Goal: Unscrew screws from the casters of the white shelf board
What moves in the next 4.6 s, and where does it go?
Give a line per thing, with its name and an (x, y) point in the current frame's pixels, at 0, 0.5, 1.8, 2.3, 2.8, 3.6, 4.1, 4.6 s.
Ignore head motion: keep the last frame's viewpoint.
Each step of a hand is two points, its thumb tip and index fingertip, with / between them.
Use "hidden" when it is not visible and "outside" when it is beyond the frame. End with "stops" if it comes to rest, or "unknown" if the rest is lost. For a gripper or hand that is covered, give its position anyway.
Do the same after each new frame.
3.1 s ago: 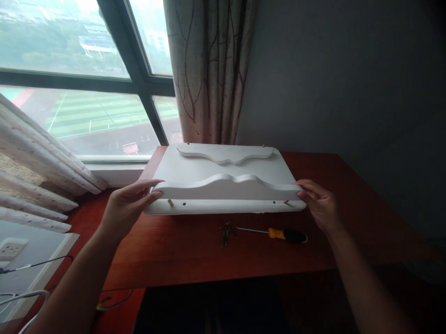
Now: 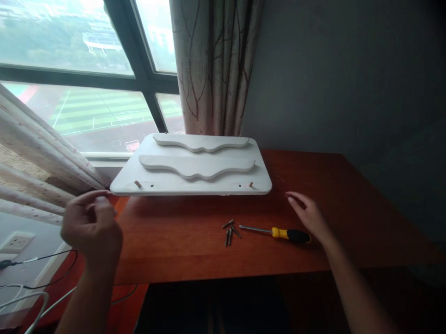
yellow and black screwdriver: (278, 233) (277, 232) (223, 215) stops
left hand: (102, 199)/(104, 190) (243, 239)/(232, 227) (176, 215)/(173, 209) (206, 232)/(209, 226) (238, 237)/(229, 253) stops
right hand: (290, 199)/(285, 194) (286, 238)/(281, 227) (230, 218)/(228, 210) (252, 223)/(246, 215) (242, 230)/(248, 248) (239, 234)/(244, 250) stops

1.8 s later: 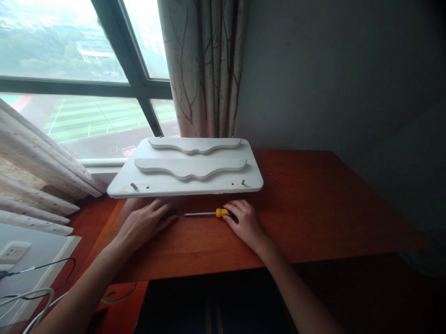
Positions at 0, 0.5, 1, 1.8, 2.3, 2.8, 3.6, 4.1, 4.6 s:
left hand: (172, 216)/(170, 210) (200, 229)/(203, 223) (232, 233)/(223, 248) stops
right hand: (225, 215)/(222, 208) (244, 218)/(238, 212) (235, 226)/(241, 243) (232, 229)/(238, 245) stops

